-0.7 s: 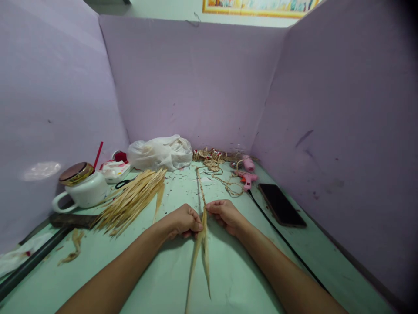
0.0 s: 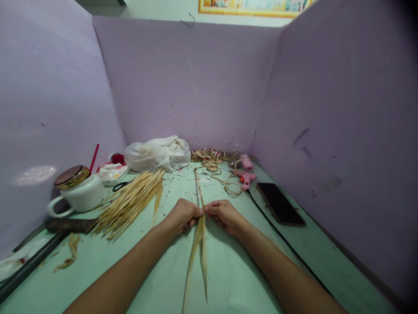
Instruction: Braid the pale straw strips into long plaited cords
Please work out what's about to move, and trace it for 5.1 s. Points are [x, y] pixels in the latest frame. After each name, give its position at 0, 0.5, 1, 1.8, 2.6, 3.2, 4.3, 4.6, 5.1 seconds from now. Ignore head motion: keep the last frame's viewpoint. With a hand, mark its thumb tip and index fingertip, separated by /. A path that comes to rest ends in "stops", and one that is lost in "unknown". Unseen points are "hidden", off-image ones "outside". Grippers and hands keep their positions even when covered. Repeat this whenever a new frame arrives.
left hand: [205, 212]/[202, 218] [203, 212]/[200, 215] [201, 213]/[199, 216] [206, 211]/[201, 209] [204, 213]/[200, 215] [201, 214]/[197, 212] [201, 215]/[200, 215] [201, 215]/[199, 215] [198, 218]/[199, 219]
right hand: [205, 210]/[205, 211] [205, 211]/[205, 212] [205, 212]/[204, 212] [203, 210]/[207, 210] [206, 212]/[205, 215] [207, 215]/[205, 218] [199, 214]/[205, 215] [198, 216]/[203, 215] [202, 214]/[204, 218]

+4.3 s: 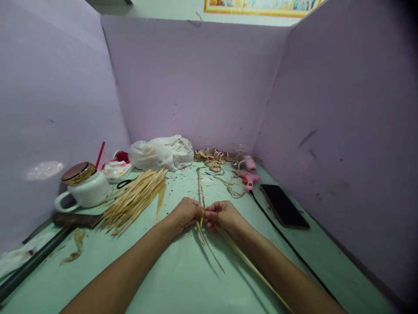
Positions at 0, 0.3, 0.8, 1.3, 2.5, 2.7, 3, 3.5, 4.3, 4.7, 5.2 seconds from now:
pale straw strip: [161, 199] [161, 199] [161, 199] [161, 199] [161, 199] [161, 199] [161, 199] [161, 199] [153, 214] [163, 232] [174, 235]
left hand: [204, 214]/[203, 214] [204, 214]/[202, 214] [201, 217]/[202, 218] [204, 223]/[204, 229] [203, 217]/[199, 217] [202, 216]/[198, 217] [202, 216]/[201, 217] [201, 219]/[200, 221] [161, 202]/[161, 202] [177, 216]/[178, 216] [192, 218]/[193, 221]
right hand: [202, 214]/[208, 214] [201, 215]/[206, 214] [205, 213]/[207, 217] [205, 213]/[205, 215] [209, 221]/[209, 224] [206, 223]/[205, 227] [207, 212]/[207, 216] [204, 216]/[208, 219] stops

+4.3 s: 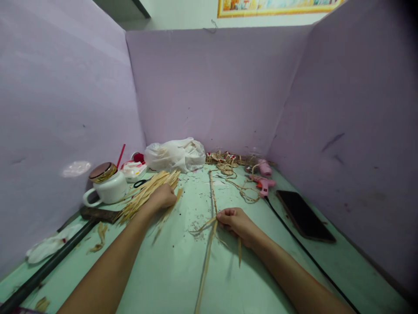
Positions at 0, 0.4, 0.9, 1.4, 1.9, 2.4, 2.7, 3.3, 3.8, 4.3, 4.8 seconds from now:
pale straw strip: [167, 214] [177, 232] [189, 236] [191, 236] [191, 237] [191, 242] [190, 238] [198, 233] [200, 231] [195, 242] [227, 246]
thin straw offcut: hidden hidden hidden hidden hidden [195, 224] [155, 232] [157, 221] stops
left hand: [175, 203]/[175, 202] [190, 217]/[191, 217] [206, 221]/[206, 223] [213, 222]/[210, 225] [214, 220]/[211, 221] [207, 209]/[206, 214] [179, 192]/[183, 188] [210, 220]/[210, 225] [210, 220]/[208, 226] [212, 221]/[214, 222] [218, 220]/[213, 221]

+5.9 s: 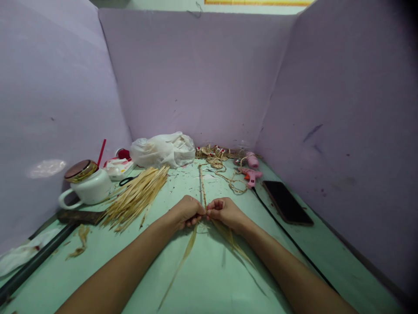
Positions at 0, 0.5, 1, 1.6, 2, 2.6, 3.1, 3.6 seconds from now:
pale straw strip: [225, 235] [227, 237] [211, 241] [192, 246] [197, 244] [201, 263] [197, 250] [201, 248]
left hand: [204, 214]/[203, 217] [206, 215]/[203, 215] [202, 215]/[200, 216] [202, 217]/[202, 217] [198, 220]/[198, 223] [207, 228]/[203, 233] [203, 217]/[204, 219] [204, 218]/[200, 217]
right hand: [207, 215]/[207, 215] [211, 216]/[211, 219] [204, 221]/[205, 227] [205, 215]/[206, 219] [206, 216]/[208, 219] [206, 215]/[207, 214] [206, 216]/[207, 215] [209, 219]/[211, 222]

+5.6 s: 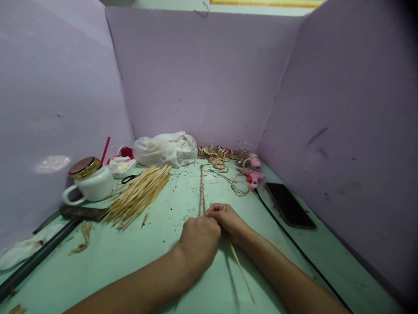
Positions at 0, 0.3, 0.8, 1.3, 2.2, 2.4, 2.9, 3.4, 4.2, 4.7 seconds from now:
right hand: [207, 217]/[208, 217] [209, 220]/[209, 217] [209, 219]/[210, 218] [211, 221]/[211, 224] [207, 218]/[207, 220] [208, 219]/[211, 222] [209, 219]/[210, 218] [209, 220]/[210, 220] [211, 223]/[211, 225] [212, 234]/[210, 240]

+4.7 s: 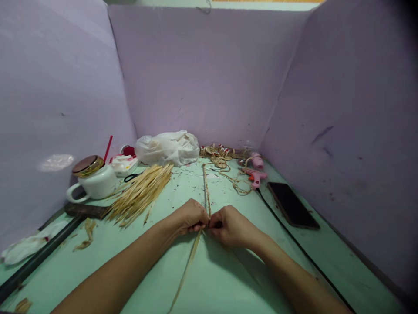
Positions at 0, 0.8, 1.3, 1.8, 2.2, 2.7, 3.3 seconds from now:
left hand: [207, 223]/[206, 224] [207, 223]/[207, 224] [208, 235]/[208, 237] [207, 219]/[210, 220] [206, 226]/[204, 228] [206, 225]/[205, 227] [208, 222]/[207, 223]
right hand: [214, 233]/[212, 239] [213, 223]/[213, 226] [213, 223]/[211, 223] [210, 221]/[212, 224] [213, 225]/[212, 227] [211, 233]/[209, 238] [217, 192]/[219, 198]

